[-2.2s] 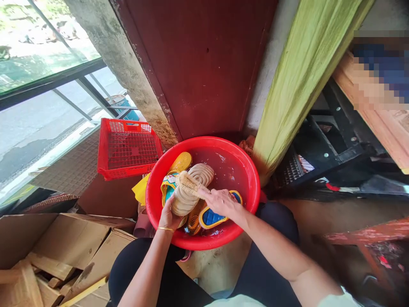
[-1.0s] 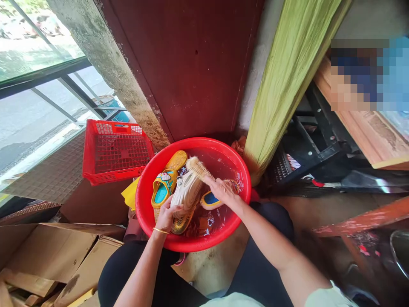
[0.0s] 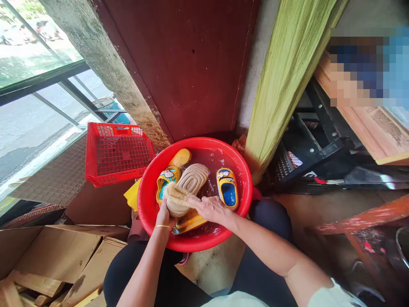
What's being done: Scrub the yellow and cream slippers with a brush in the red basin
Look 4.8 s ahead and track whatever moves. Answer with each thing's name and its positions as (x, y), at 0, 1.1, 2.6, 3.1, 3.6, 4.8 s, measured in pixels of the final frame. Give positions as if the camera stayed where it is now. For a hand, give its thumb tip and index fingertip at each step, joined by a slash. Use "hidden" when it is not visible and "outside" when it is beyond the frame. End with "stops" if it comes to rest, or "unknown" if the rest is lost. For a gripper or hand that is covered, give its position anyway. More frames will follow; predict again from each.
scrub brush with blue handle: (183, 198) hidden (217, 180) (221, 178) (216, 187) (217, 182)
left hand: (168, 196)/(176, 193) (180, 201)/(176, 194) (196, 213)/(203, 203) (197, 210)/(201, 202) (189, 201)/(189, 202) (192, 205)/(193, 203)

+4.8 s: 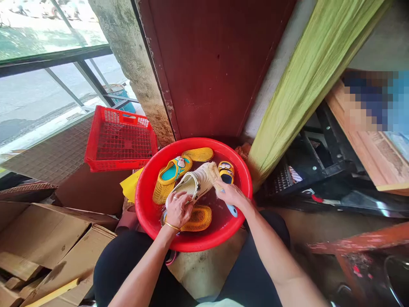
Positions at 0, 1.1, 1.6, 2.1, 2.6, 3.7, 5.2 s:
scrub brush with blue handle: (219, 185) (214, 185) (214, 179) (204, 179) (216, 174) (207, 171) (191, 191)
cream clog slipper: (192, 184) (192, 183) (193, 184) (191, 184) (192, 186) (185, 194) hidden
left hand: (191, 204)/(193, 203) (189, 199)/(189, 199) (188, 199)/(188, 199) (189, 200)/(189, 200) (191, 202)/(192, 202) (174, 194)/(174, 197) unknown
right hand: (220, 194)/(214, 182) (215, 193)/(209, 181) (211, 187)/(211, 180) (211, 193)/(211, 189) (219, 188)/(219, 183) (211, 189)/(214, 190) (203, 205)/(206, 202)

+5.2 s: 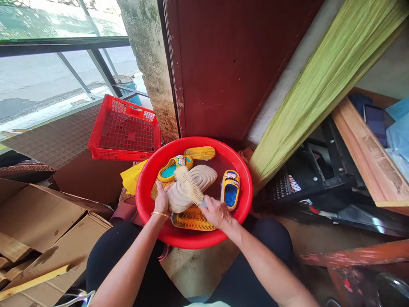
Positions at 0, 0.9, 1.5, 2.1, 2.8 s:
scrub brush with blue handle: (192, 188) (216, 179) (214, 177) (214, 176) (220, 169)
yellow slipper with blue insole: (194, 220) (194, 220) (194, 220) (208, 215) (209, 201)
right hand: (203, 204)/(206, 201) (216, 194)/(218, 190) (217, 192)/(219, 189) (216, 191)/(217, 188) (222, 184)/(223, 182)

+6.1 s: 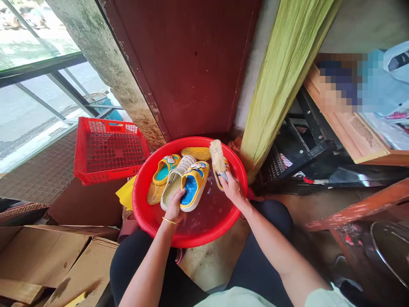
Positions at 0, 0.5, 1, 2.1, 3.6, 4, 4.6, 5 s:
scrub brush with blue handle: (219, 162) (202, 205) (198, 214) (222, 195) (218, 193) stops
yellow slipper with blue insole: (194, 185) (188, 181) (187, 180) (209, 198) stops
left hand: (186, 188)/(187, 186) (183, 187)/(180, 183) (180, 190)/(180, 183) (164, 192)/(152, 184) outside unknown
right hand: (220, 177)/(220, 174) (213, 224)/(209, 211) (204, 231)/(202, 218) (228, 202)/(226, 208) (222, 203)/(226, 208) stops

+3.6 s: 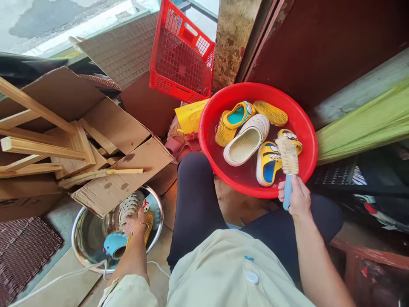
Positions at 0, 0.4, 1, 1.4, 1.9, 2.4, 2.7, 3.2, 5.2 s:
scrub brush with blue handle: (289, 166) (289, 169) (285, 169) (287, 168) (291, 170) (280, 158) (271, 154) (273, 159) (279, 137)
cream clog slipper: (130, 209) (132, 206) (138, 199) (144, 192) (309, 107) (310, 103) stops
yellow slide slipper: (144, 227) (140, 229) (127, 237) (111, 246) (261, 126) (259, 136) (250, 143) (250, 154) (259, 145)
right hand: (293, 177)/(287, 183) (292, 177)/(286, 181) (292, 177)/(285, 182) (293, 178)/(285, 183) (297, 179)/(284, 182) (283, 175)/(284, 162) (272, 168)/(273, 155) (277, 172)/(277, 161) (277, 161)/(279, 148)

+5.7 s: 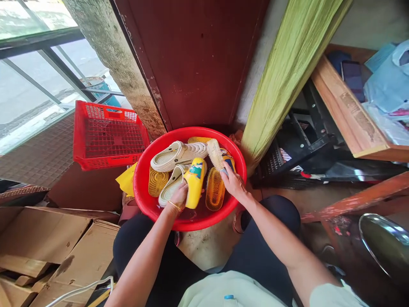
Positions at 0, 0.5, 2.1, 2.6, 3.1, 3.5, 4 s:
scrub brush with blue handle: (217, 159) (209, 188) (208, 188) (207, 184) (220, 185) (223, 174) (216, 175)
yellow slide slipper: (195, 182) (197, 172) (198, 178) (199, 178) (197, 174) stops
left hand: (193, 181)/(196, 180) (191, 173)/(190, 171) (194, 178)/(194, 174) (199, 179)/(197, 174) (195, 177)/(193, 173) (192, 178)/(192, 173) (199, 189)/(195, 176)
right hand: (222, 173)/(222, 160) (227, 202)/(217, 187) (212, 197)/(206, 183) (213, 191)/(207, 181) (231, 195)/(223, 187) (230, 184)/(224, 174) (223, 185)/(218, 174)

